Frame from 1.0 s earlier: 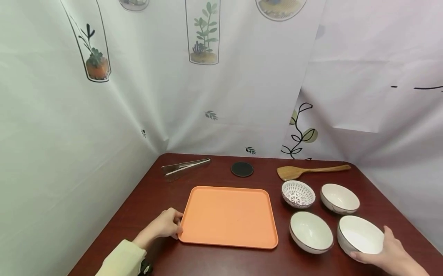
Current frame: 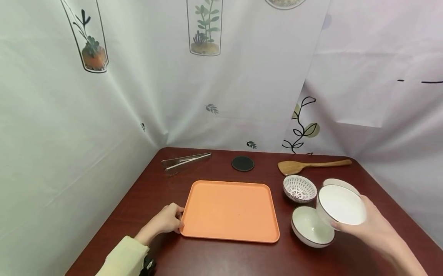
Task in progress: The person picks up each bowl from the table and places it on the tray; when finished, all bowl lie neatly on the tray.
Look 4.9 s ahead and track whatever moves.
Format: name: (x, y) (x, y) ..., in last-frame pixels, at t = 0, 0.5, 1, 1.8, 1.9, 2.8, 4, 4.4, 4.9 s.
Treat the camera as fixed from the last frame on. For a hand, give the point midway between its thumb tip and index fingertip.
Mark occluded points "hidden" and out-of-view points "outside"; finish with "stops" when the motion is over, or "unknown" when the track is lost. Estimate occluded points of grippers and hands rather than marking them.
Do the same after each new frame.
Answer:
white bowl with dark rim: (341, 207) (316, 202) (292, 198) (254, 193) (248, 192) (212, 186) stops
right hand: (340, 211) (317, 205) (289, 199) (252, 197) (246, 196) (211, 186) (230, 191) (244, 191) (265, 196)

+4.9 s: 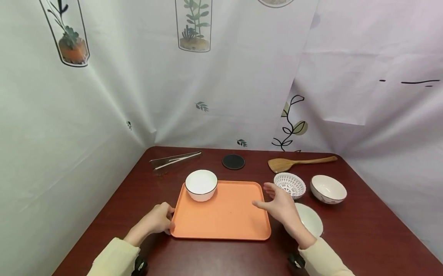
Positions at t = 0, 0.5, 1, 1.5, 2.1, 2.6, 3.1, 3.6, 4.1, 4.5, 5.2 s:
cream bowl with floral exterior: (328, 189) (328, 189) (328, 189) (328, 188) (327, 190) (326, 189) (312, 187) (291, 186) (272, 184) (258, 185) (243, 187)
right hand: (257, 195) (288, 192) (324, 188) (332, 191) (331, 191) (331, 191) (314, 189) (293, 188) (272, 185) (258, 187) (243, 190)

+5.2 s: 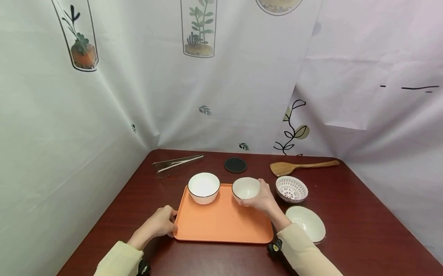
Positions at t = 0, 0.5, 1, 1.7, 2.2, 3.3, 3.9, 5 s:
pale green bowl: (305, 225) (305, 225) (305, 225) (305, 225) (305, 225) (303, 222) (290, 219) (253, 213)
right hand: (246, 192) (243, 191) (250, 191) (268, 195) (289, 206) (303, 225) (289, 222) (250, 216)

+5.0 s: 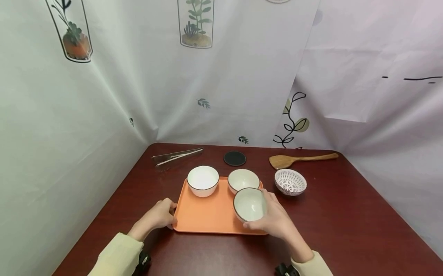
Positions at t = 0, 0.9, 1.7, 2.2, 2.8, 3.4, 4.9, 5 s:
pale green bowl: (251, 206) (215, 208) (197, 213) stops
right hand: (248, 210) (212, 211) (194, 215) (202, 208) (228, 205) (265, 195) (291, 185) (290, 184)

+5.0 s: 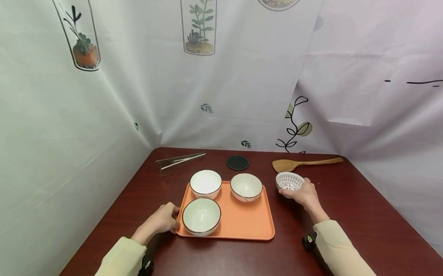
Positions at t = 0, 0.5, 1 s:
white lattice-patterned bowl: (291, 183) (287, 185) (285, 194)
right hand: (293, 188) (289, 189) (287, 198)

